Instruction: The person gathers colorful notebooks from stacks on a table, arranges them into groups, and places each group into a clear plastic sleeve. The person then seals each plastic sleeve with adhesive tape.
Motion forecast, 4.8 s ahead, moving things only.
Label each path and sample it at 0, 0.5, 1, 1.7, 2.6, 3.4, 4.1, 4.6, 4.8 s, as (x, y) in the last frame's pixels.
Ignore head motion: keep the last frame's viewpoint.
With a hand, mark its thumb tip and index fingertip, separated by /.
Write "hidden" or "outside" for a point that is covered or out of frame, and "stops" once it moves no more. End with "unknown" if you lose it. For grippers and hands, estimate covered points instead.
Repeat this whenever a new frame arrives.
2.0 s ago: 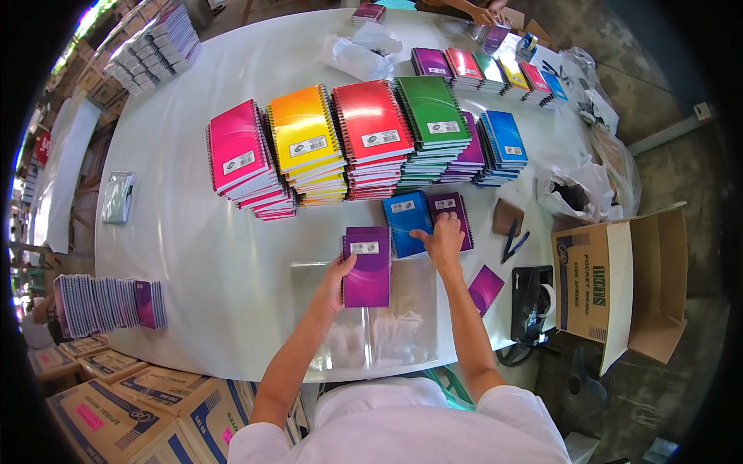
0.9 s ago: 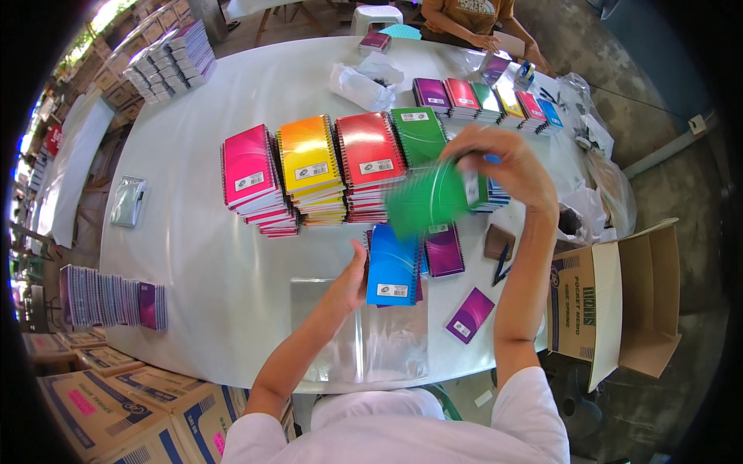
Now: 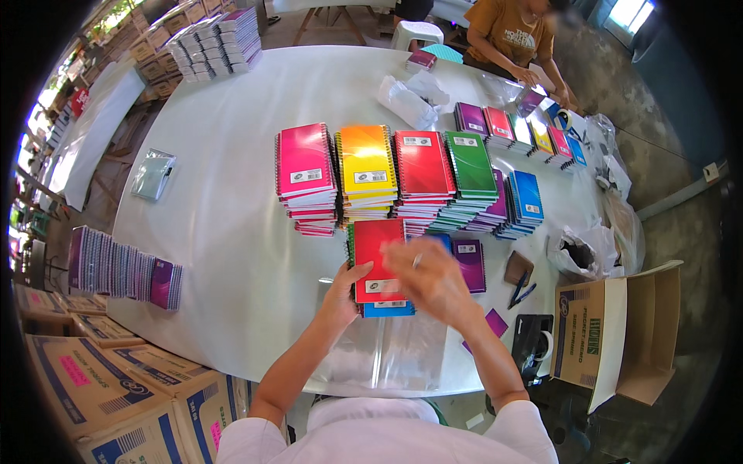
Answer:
bundle of spiral notebooks: (380, 267) (356, 273) (321, 273) (360, 280) (407, 307) (445, 313) (420, 329) (382, 334) (379, 335)
blue spiral notebook: (388, 310) (360, 313) (345, 312) hidden hidden hidden hidden hidden hidden
green spiral notebook: (352, 249) (332, 258) (293, 252) hidden hidden hidden hidden hidden hidden
red spiral notebook: (380, 261) (352, 274) (312, 229) hidden hidden hidden hidden hidden hidden
yellow spiral notebook: (366, 159) (376, 219) (321, 273) (338, 301) hidden hidden hidden hidden hidden
pink spiral notebook: (304, 159) (304, 159) (311, 161) (360, 278) (422, 277) (453, 275) (429, 287) hidden hidden
blue spiral notebook: (439, 244) (439, 244) (439, 244) (437, 261) (406, 314) (467, 286) hidden hidden hidden
purple spiral notebook: (469, 266) (469, 266) (469, 266) (469, 266) (468, 267) (443, 323) (420, 367) hidden hidden
blue spiral notebook: (526, 196) (526, 196) (526, 196) (526, 196) (526, 196) (531, 198) (421, 329) hidden hidden
left hand: (369, 262)/(377, 250) (303, 252)/(350, 252) (293, 268)/(313, 257) (348, 276)/(356, 266) (388, 284)/(413, 292) (439, 294)/(455, 293) (395, 306)/(424, 307) (370, 355)/(363, 296) (378, 354)/(361, 295)
right hand: (396, 280)/(388, 265) (386, 183)/(373, 167) (334, 193)/(319, 172) (432, 292)/(434, 272) (473, 275)/(490, 270) (532, 207)/(544, 204) (455, 312)/(466, 276) (385, 364)/(405, 316) (374, 356)/(394, 319)

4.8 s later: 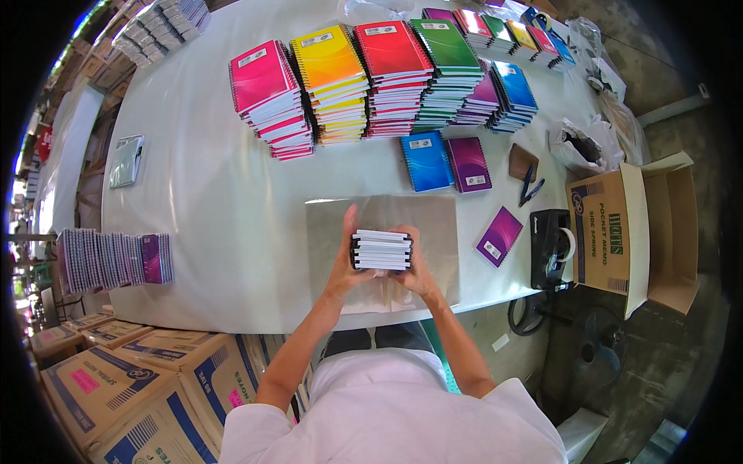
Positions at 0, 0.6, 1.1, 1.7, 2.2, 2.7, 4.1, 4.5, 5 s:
clear plastic sleeve: (381, 253) (381, 253) (381, 253) (381, 254) (383, 252) (376, 254) (367, 254) (366, 256) (382, 252)
left hand: (382, 270)/(351, 209) (364, 277)/(360, 233) (368, 247)/(359, 226) (334, 257)/(335, 237) (335, 259)/(336, 239) (377, 247)/(361, 216) (334, 264)/(334, 242) (317, 286)/(304, 257) (373, 304)/(361, 267)
right hand: (380, 276)/(393, 230) (385, 274)/(393, 237) (386, 252)/(406, 236) (453, 258)/(466, 260) (459, 264)/(463, 260) (385, 269)/(384, 267) (392, 274)/(381, 261) (374, 271)/(374, 263) (364, 266)/(373, 269)

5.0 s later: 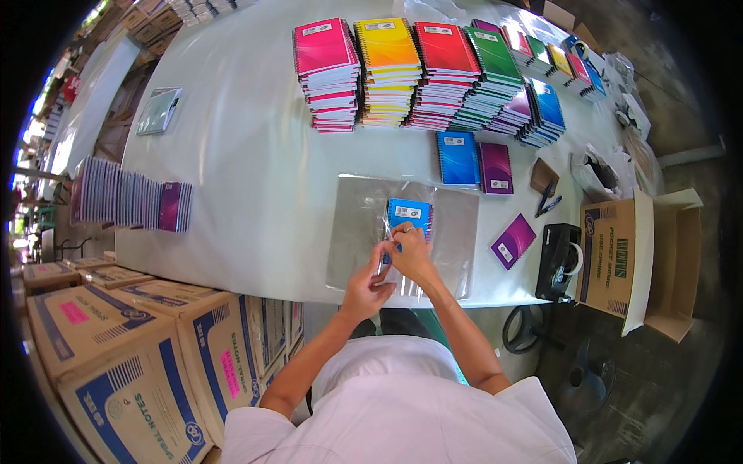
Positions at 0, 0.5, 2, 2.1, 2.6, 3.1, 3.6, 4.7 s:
bundle of spiral notebooks: (409, 225) (408, 233) (396, 234) (395, 234) (397, 233) (399, 232) (406, 237) (426, 237)
blue spiral notebook: (409, 223) (408, 233) (395, 234) (394, 233) (396, 232) (398, 231) (406, 237) hidden
clear plastic sleeve: (404, 235) (407, 241) (397, 241) (396, 240) (397, 240) (398, 240) (407, 243) (427, 237)
left hand: (387, 284)/(382, 245) (394, 214)/(415, 214) (393, 218)/(447, 199) (393, 218)/(447, 199) unknown
right hand: (384, 246)/(392, 251) (394, 259)/(398, 258) (510, 304)/(511, 299) (535, 297)/(537, 292) (567, 301)/(560, 297) (488, 269)/(491, 272) (400, 236)/(420, 228) (458, 260)/(451, 250)

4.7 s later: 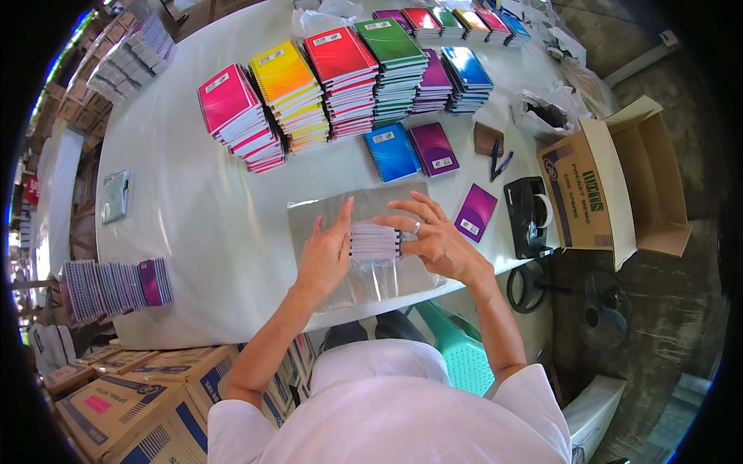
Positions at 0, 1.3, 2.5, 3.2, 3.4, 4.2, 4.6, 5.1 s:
left hand: (354, 241)/(348, 201) (362, 240)/(369, 202) (337, 260)/(363, 232) (354, 259)/(375, 231) (357, 260)/(375, 230) (378, 258)/(385, 208) (377, 254)/(387, 212) (298, 209)/(291, 184)
right hand: (413, 253)/(401, 247) (378, 242)/(377, 221) (552, 248)/(545, 247) (373, 257)/(374, 268) (373, 260)/(374, 271) (373, 263)/(372, 269) (369, 263)/(374, 268) (357, 253)/(354, 241)

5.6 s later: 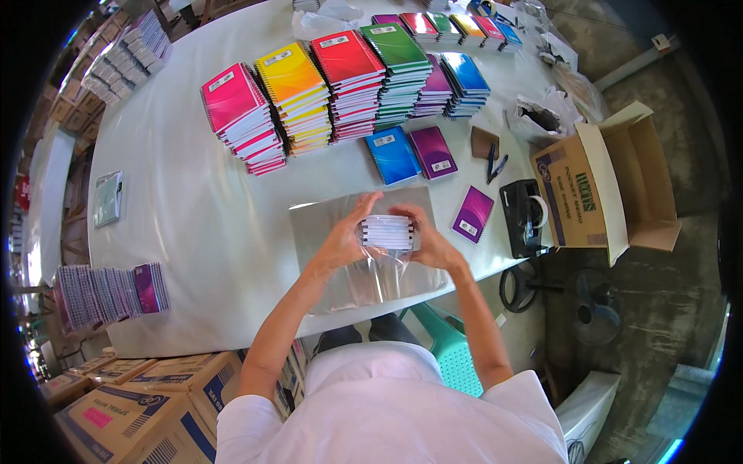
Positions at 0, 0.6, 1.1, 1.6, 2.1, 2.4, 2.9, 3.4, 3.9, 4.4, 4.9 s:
left hand: (387, 260)/(375, 192) (352, 259)/(348, 221) (362, 259)/(368, 224) (382, 247)/(391, 225) (353, 254)/(358, 230) (352, 252)/(354, 224) (357, 254)/(360, 222) (361, 245)/(376, 226) (371, 228)/(383, 215) (355, 250)/(378, 220) (350, 247)/(374, 219)
right hand: (399, 263)/(394, 214) (388, 203)/(383, 188) (400, 261)/(402, 236) (404, 268)/(411, 254) (415, 251)/(423, 232) (401, 259)/(406, 234) (388, 262)/(387, 232) (387, 247)/(387, 229) (388, 232)/(382, 215) (490, 232)/(490, 220) (546, 261)/(543, 259)

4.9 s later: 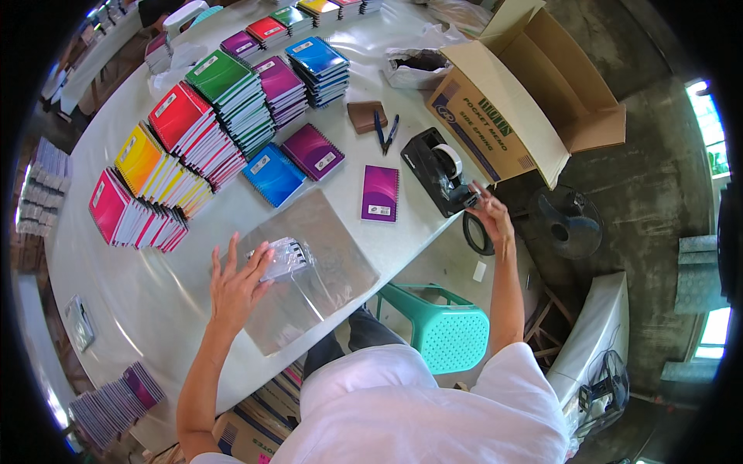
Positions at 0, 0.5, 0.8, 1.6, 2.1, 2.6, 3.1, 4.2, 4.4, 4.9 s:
bundle of spiral notebooks: (280, 259) (282, 257) (283, 258) (260, 286) (139, 396) (135, 391) stops
clear plastic sleeve: (280, 259) (282, 257) (283, 258) (260, 286) (139, 396) (135, 391) stops
purple spiral notebook: (276, 77) (276, 77) (276, 77) hidden hidden hidden (270, 75) (297, 190) (270, 216) (244, 220)
left hand: (265, 283)/(271, 250) (274, 280)/(278, 248) (276, 282)/(277, 247) (281, 325)/(276, 294) (260, 427)/(238, 419) (209, 376)/(192, 365) (258, 191)/(252, 175) (283, 206)/(302, 193) (271, 222)/(272, 214) (233, 224)/(255, 211)
right hand: (485, 206)/(480, 206) (311, 254)/(313, 263) (288, 274)/(294, 287) (283, 265)/(283, 268) (133, 380)/(137, 359) (234, 289)/(231, 285) (314, 95)/(297, 86) (311, 183)/(312, 162) (290, 178)/(302, 161) (291, 200)/(299, 193)

